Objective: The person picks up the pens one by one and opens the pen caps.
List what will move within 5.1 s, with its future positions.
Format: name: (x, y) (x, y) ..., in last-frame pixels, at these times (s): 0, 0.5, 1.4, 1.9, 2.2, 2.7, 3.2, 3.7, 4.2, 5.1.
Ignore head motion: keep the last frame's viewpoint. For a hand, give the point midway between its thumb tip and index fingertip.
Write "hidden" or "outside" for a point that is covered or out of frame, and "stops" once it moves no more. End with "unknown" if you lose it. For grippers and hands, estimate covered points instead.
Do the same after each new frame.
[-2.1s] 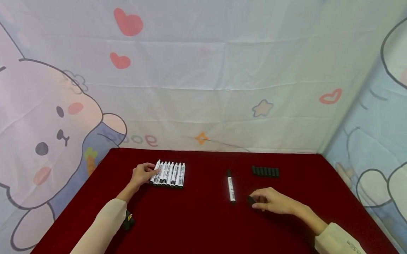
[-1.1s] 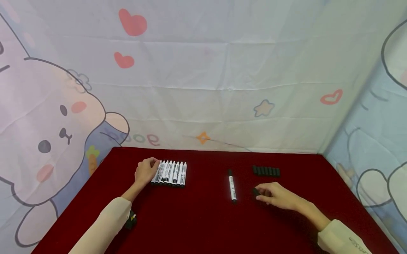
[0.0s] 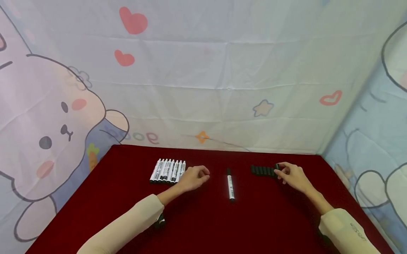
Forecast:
white marker pen: (231, 188) (231, 188) (231, 188) (226, 190) (220, 190) (213, 188) (216, 195) (215, 196) (215, 192) (215, 192)
black pen cap: (228, 171) (228, 171) (229, 171) (231, 175) (232, 181) (230, 185) (235, 197) (234, 199) (232, 192) (231, 192)
left hand: (207, 173) (222, 178) (229, 178) (226, 182) (223, 183) (216, 184) (218, 191) stops
right hand: (270, 165) (276, 165) (275, 168) (277, 169) (275, 169) (260, 173) (237, 184) (227, 197) (228, 192) (227, 191)

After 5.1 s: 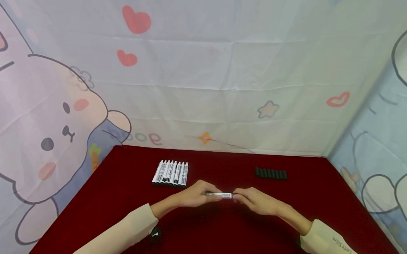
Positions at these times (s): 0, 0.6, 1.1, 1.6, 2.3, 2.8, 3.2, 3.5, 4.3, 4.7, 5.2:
white marker pen: (218, 195) (217, 198) (217, 196) (202, 189) (199, 192) (193, 193) (180, 185) (173, 178) (157, 165) (152, 163) (149, 165)
black pen cap: (235, 195) (234, 199) (234, 198) (260, 190) (255, 197) (252, 202) stops
left hand: (220, 194) (220, 195) (219, 194) (203, 186) (200, 187) (194, 189) (183, 181) (176, 174) (161, 160) (156, 157) (154, 158)
right hand: (231, 195) (228, 198) (231, 197) (252, 190) (248, 194) (246, 198) stops

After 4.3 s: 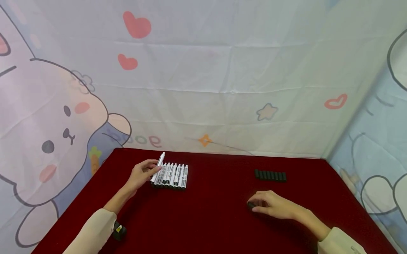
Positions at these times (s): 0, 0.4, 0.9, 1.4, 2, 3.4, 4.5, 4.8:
white marker pen: (158, 167) (153, 165) (150, 167) (150, 167) (153, 171) stops
black pen cap: (251, 205) (250, 206) (251, 206) (255, 205) (258, 206) (255, 207) (267, 194) (274, 184)
left hand: (161, 162) (156, 159) (154, 160) (154, 163) (157, 167) (157, 169) (173, 170) (181, 174)
right hand: (245, 202) (245, 203) (246, 202) (249, 201) (252, 202) (250, 203) (261, 191) (268, 181)

